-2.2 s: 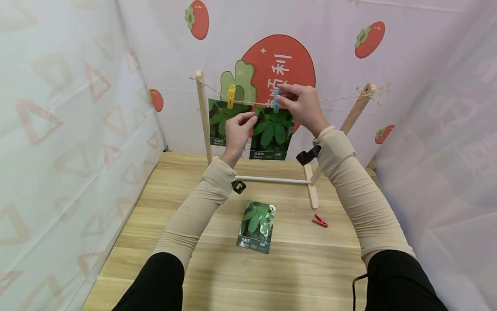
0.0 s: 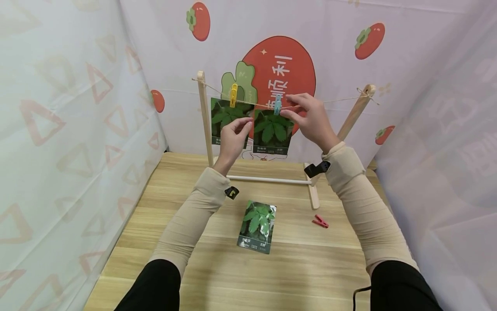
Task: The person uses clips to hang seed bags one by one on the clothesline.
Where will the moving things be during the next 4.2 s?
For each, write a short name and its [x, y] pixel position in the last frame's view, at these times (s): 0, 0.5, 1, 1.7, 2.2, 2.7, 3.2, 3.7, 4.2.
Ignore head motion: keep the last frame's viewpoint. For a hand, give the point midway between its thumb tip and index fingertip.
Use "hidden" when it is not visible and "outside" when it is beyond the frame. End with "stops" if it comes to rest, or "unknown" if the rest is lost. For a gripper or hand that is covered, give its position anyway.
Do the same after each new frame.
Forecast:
left hand: [253, 120] [248, 133] [242, 147] [239, 167] [245, 178] [246, 187] [249, 194] [252, 202] [255, 211]
right hand: [284, 104] [293, 125] [299, 145] [309, 171] [316, 184] [318, 195] [320, 203] [321, 209] [320, 217]

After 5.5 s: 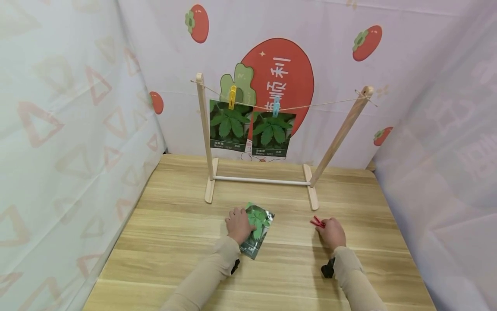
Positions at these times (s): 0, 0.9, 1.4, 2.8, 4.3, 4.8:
green seed bag: [255, 231] [255, 233] [258, 235] [260, 212] [264, 191] [266, 186]
red clothes clip: [318, 223] [316, 219] [316, 218] [322, 201] [328, 168] [328, 160]
left hand: [250, 222] [249, 220] [252, 222] [249, 203] [250, 183] [251, 178]
right hand: [320, 228] [311, 221] [312, 221] [317, 201] [325, 167] [325, 160]

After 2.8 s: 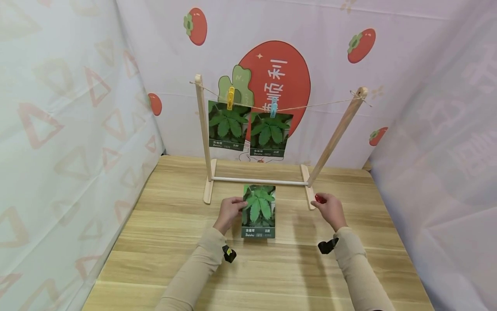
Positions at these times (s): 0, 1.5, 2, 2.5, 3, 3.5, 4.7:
green seed bag: [259, 212] [263, 190] [264, 185] [265, 181] [267, 175] [269, 170] [280, 160]
red clothes clip: [319, 200] [325, 167] [325, 159] [326, 152] [329, 144] [328, 137] [333, 109]
left hand: [247, 202] [248, 183] [250, 178] [251, 174] [253, 168] [254, 162] [265, 153]
right hand: [315, 200] [322, 167] [322, 159] [324, 152] [326, 144] [326, 137] [336, 105]

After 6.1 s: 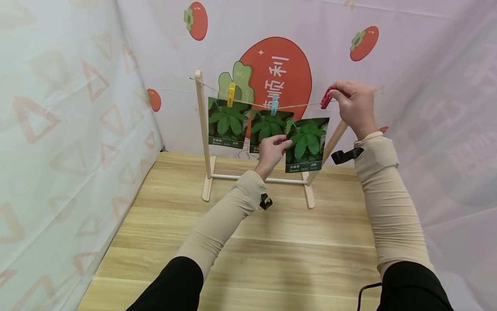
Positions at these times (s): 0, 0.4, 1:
green seed bag: [306, 145] [314, 140] [317, 138]
left hand: [292, 139] [299, 133] [302, 131]

